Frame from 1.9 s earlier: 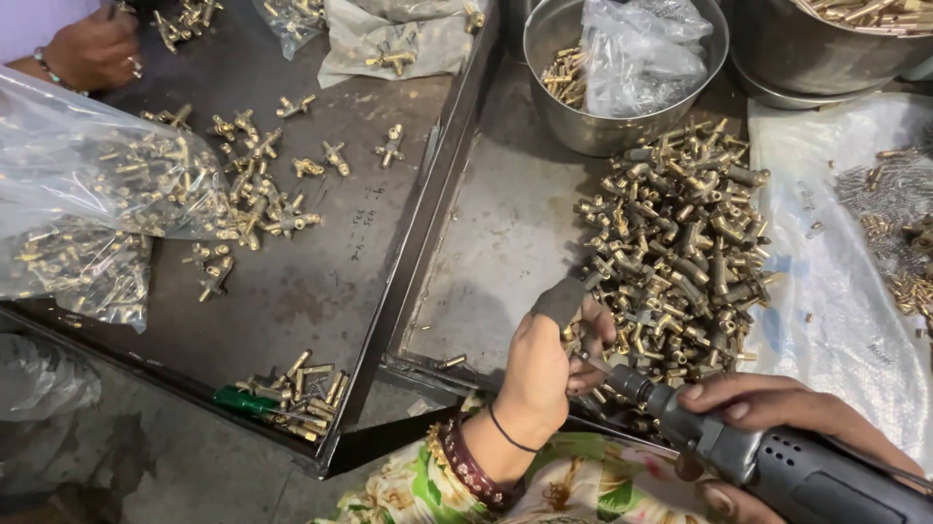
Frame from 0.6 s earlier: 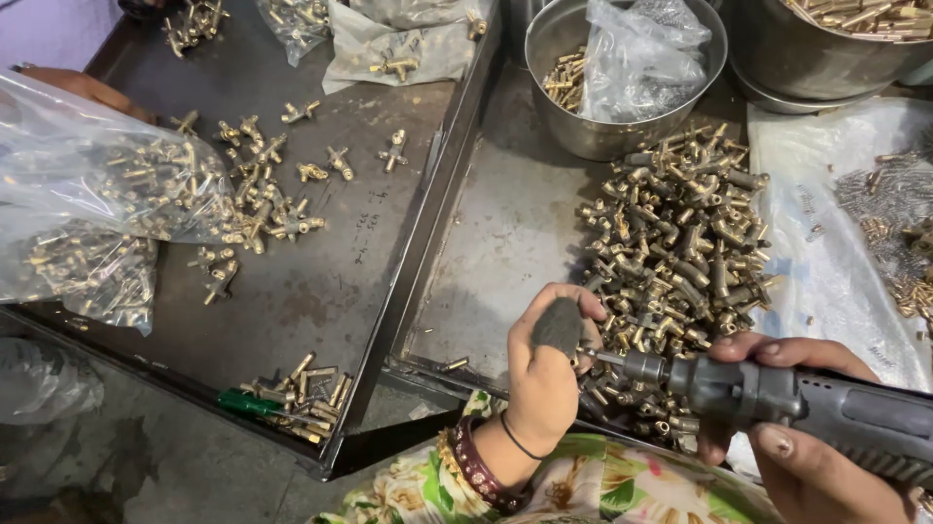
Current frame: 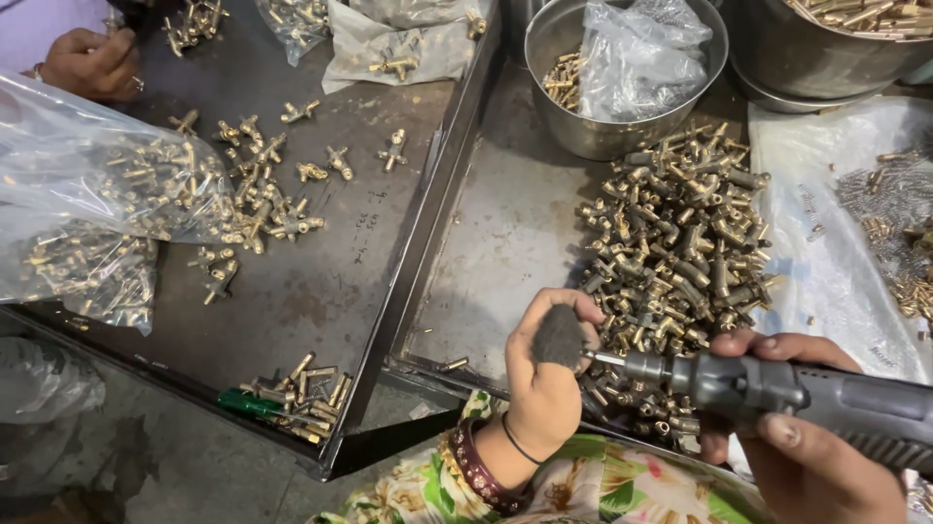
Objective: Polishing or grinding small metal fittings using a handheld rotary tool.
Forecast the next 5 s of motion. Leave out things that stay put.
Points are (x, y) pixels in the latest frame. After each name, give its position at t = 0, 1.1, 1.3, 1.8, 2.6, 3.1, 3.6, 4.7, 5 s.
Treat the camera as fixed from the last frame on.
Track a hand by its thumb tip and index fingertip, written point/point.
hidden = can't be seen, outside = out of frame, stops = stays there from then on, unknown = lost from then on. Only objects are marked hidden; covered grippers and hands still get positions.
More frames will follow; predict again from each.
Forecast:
dark grey handheld rotary tool: (790, 394) (765, 459) (760, 459) (741, 492) (744, 426) (758, 465) (743, 462) (716, 503) (724, 495)
cross-shaped brass fitting: (585, 351) (573, 357) (574, 359) (583, 365) (627, 365) (573, 347) (582, 354) (583, 370) (581, 371)
left hand: (566, 319)/(592, 320) (560, 293)/(599, 322) (567, 301)/(600, 323) (569, 332)/(601, 327) (610, 331)/(632, 326) (568, 299)/(594, 313) (581, 312)/(608, 324) (590, 323)/(619, 342) (586, 322)/(616, 338)
right hand: (770, 424)/(766, 352) (709, 474)/(736, 412) (708, 477)/(734, 413) (735, 495)/(723, 453) (686, 444)/(701, 386) (704, 473)/(730, 417) (697, 481)/(715, 423) (727, 470)/(690, 448) (735, 496)/(697, 471)

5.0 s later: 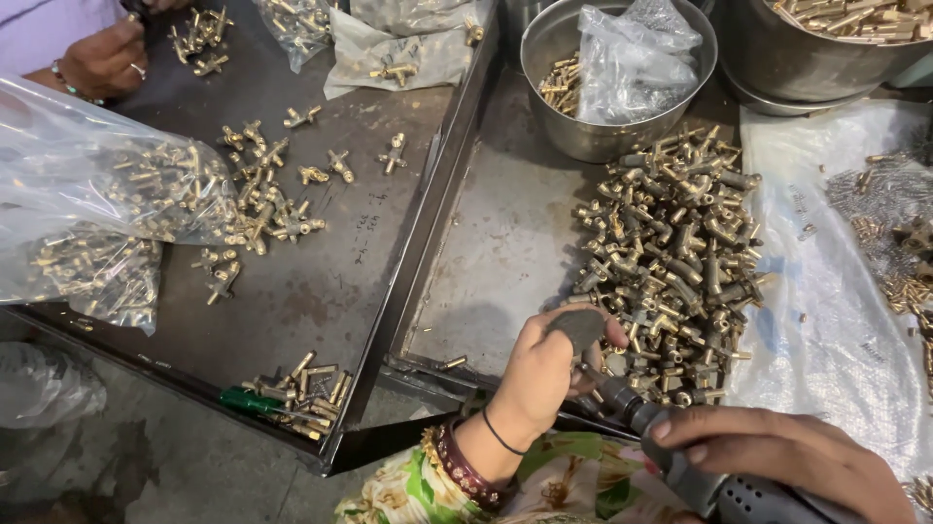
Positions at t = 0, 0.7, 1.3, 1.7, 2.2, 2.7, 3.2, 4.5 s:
dark grey handheld rotary tool: (720, 493) (707, 470) (704, 476) (704, 475) (706, 452) (747, 478) (761, 459) (750, 454)
cross-shaped brass fitting: (579, 371) (328, 215) stops
cross-shaped brass fitting: hidden hidden (577, 330) (555, 325) (529, 304) (575, 349) (591, 355) (589, 362)
left hand: (584, 323)/(614, 339) (501, 287)/(524, 257) (545, 349)/(545, 319) (527, 362)/(536, 319) (515, 313)/(533, 283) (581, 311)/(598, 342) (603, 315)/(626, 349) (602, 319)/(625, 346)
right hand: (731, 494)/(693, 470) (663, 488)/(677, 433) (659, 497)/(674, 447) (661, 495)/(677, 445) (667, 474)/(679, 419) (696, 496)/(716, 442) (716, 482)/(734, 418) (709, 481)/(719, 415)

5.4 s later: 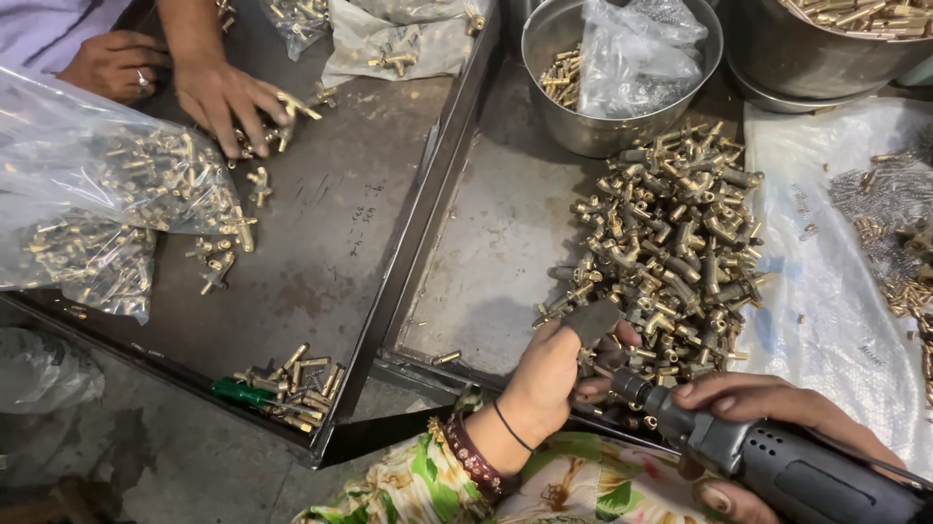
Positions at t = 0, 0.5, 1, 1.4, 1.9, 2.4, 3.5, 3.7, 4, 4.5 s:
dark grey handheld rotary tool: (748, 450) (747, 450) (746, 452) (755, 457) (752, 467) (768, 456) (793, 404) (799, 401) (793, 400) (785, 408)
left hand: (598, 310)/(627, 340) (601, 308)/(628, 343) (595, 306)/(622, 345) (583, 296)/(623, 345) (590, 318)/(627, 337) (586, 308)/(622, 339) (582, 322)/(621, 340) (580, 323)/(616, 338) (587, 320)/(621, 333) (445, 244)/(468, 230)
right hand: (702, 470)/(719, 408) (702, 479)/(716, 413) (701, 476)/(716, 412) (708, 478)/(722, 412) (708, 496)/(717, 435) (718, 474)/(736, 412) (795, 441)/(766, 362) (806, 432)/(773, 356) (798, 428)/(769, 356) (779, 439)/(763, 365)

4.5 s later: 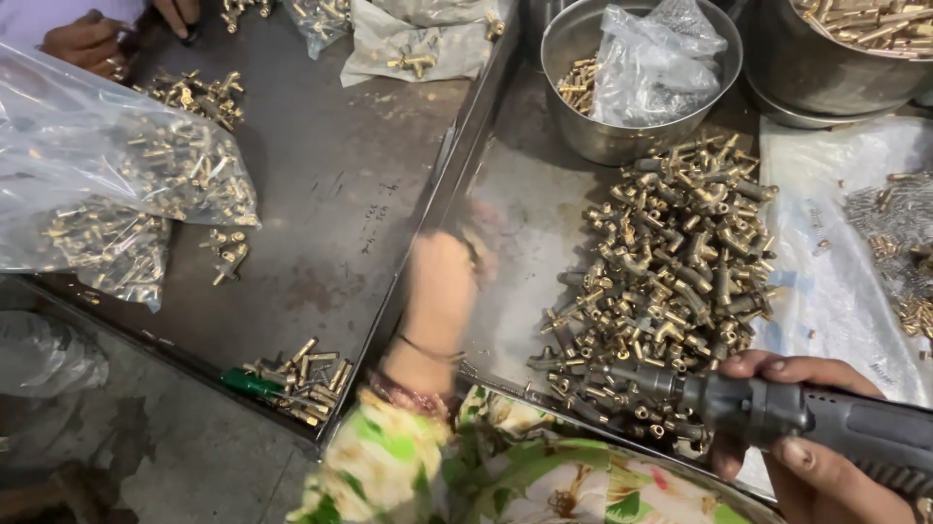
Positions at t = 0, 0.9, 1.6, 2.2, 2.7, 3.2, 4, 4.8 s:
dark grey handheld rotary tool: (799, 418) (800, 408) (772, 420) (780, 426) (784, 425) (792, 418) (755, 434) (783, 424)
cross-shaped brass fitting: hidden (539, 313) (484, 270) (567, 358) (575, 350) (578, 369) (250, 137) (250, 137)
cross-shaped brass fitting: hidden (559, 312) (503, 252) (508, 242) (508, 242) (508, 242) (506, 237) (581, 346)
left hand: (458, 240)/(482, 227) (523, 329)/(531, 299) (466, 286)/(496, 243) (571, 311)/(586, 330) (573, 297)/(610, 346) (578, 317)/(615, 328) (516, 253)/(496, 236) (584, 304)/(592, 343)
right hand: (791, 449)/(777, 374) (779, 437)/(782, 370) (744, 449)/(747, 385) (741, 461)/(756, 389) (752, 463)/(756, 386) (786, 453)/(769, 372) (726, 470)/(732, 402) (744, 447)/(763, 384)

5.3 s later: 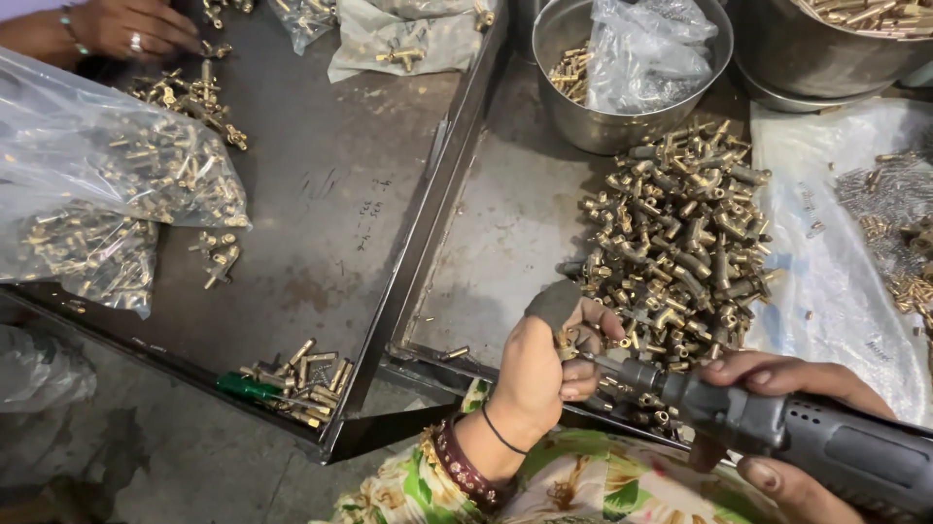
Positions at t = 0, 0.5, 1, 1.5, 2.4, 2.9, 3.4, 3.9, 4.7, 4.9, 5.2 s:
dark grey handheld rotary tool: (784, 428) (789, 443) (775, 435) (756, 436) (792, 420) (739, 499) (705, 475) (751, 478) (769, 446) (783, 458) (780, 473)
cross-shaped brass fitting: (567, 345) (574, 354) (566, 332) (251, 118) stops
cross-shaped brass fitting: hidden hidden hidden (583, 280) (582, 345) (582, 356) (588, 367) (276, 187) stops
left hand: (565, 286)/(607, 330) (592, 306)/(621, 336) (552, 295)/(576, 289) (557, 313)/(581, 273) (573, 288)/(615, 338) (602, 313)/(625, 350) (610, 325)/(630, 362) (491, 259)/(493, 216) (587, 299)/(612, 345) (585, 292)/(612, 338) (582, 287)/(617, 330)
right hand: (741, 458)/(755, 382) (749, 478)/(761, 398) (736, 469)/(740, 398) (716, 465)/(724, 395) (752, 453)/(766, 376) (754, 493)/(726, 471) outside/(741, 509) (744, 499)/(732, 443) (715, 462)/(738, 400) (728, 470)/(755, 409) (720, 480)/(747, 421)

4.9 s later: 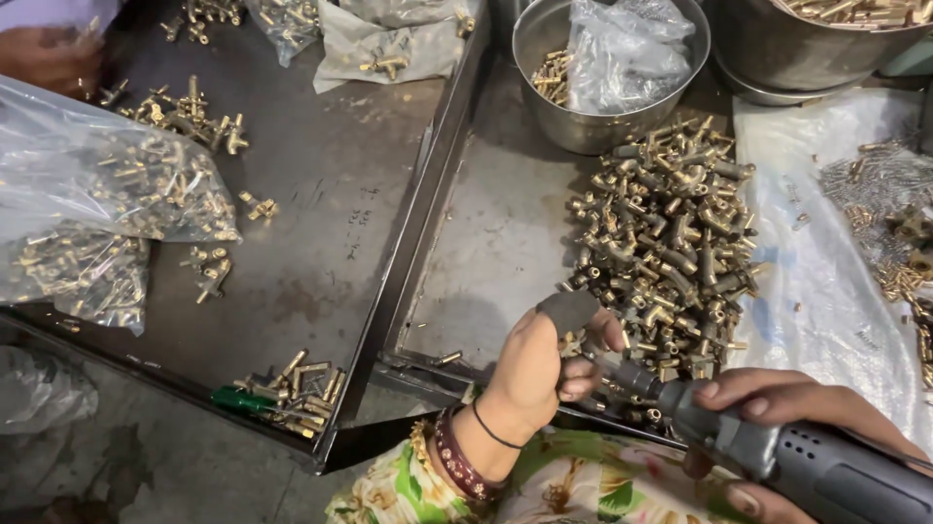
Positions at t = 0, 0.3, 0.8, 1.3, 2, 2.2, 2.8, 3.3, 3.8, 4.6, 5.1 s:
dark grey handheld rotary tool: (776, 456) (773, 471) (800, 402) (785, 419) (747, 435) (760, 428) (799, 420) (807, 410) (800, 414) outside outside
cross-shaped brass fitting: (571, 345) (575, 350) (579, 365) (443, 301) (261, 215) stops
cross-shaped brass fitting: hidden hidden hidden hidden (549, 308) (506, 282) (582, 339) (581, 352) (528, 330) (654, 328) (742, 327)
left hand: (578, 295)/(606, 340) (573, 290)/(610, 332) (563, 318)/(601, 330) (472, 290)/(500, 264) (533, 310)/(540, 295) (501, 257)/(509, 250) (586, 294)/(612, 339) (576, 302)/(607, 317) (527, 299)/(551, 301) (775, 356)/(787, 296) (761, 288)/(788, 297)
right hand: (723, 469)/(747, 407) (715, 479)/(739, 420) (796, 447)/(776, 357) (767, 459)/(758, 382) (725, 473)/(732, 402) (730, 466)/(740, 397) (744, 454)/(763, 385) (769, 447)/(775, 375) (771, 442)/(774, 388) (865, 324)/(752, 333) outside

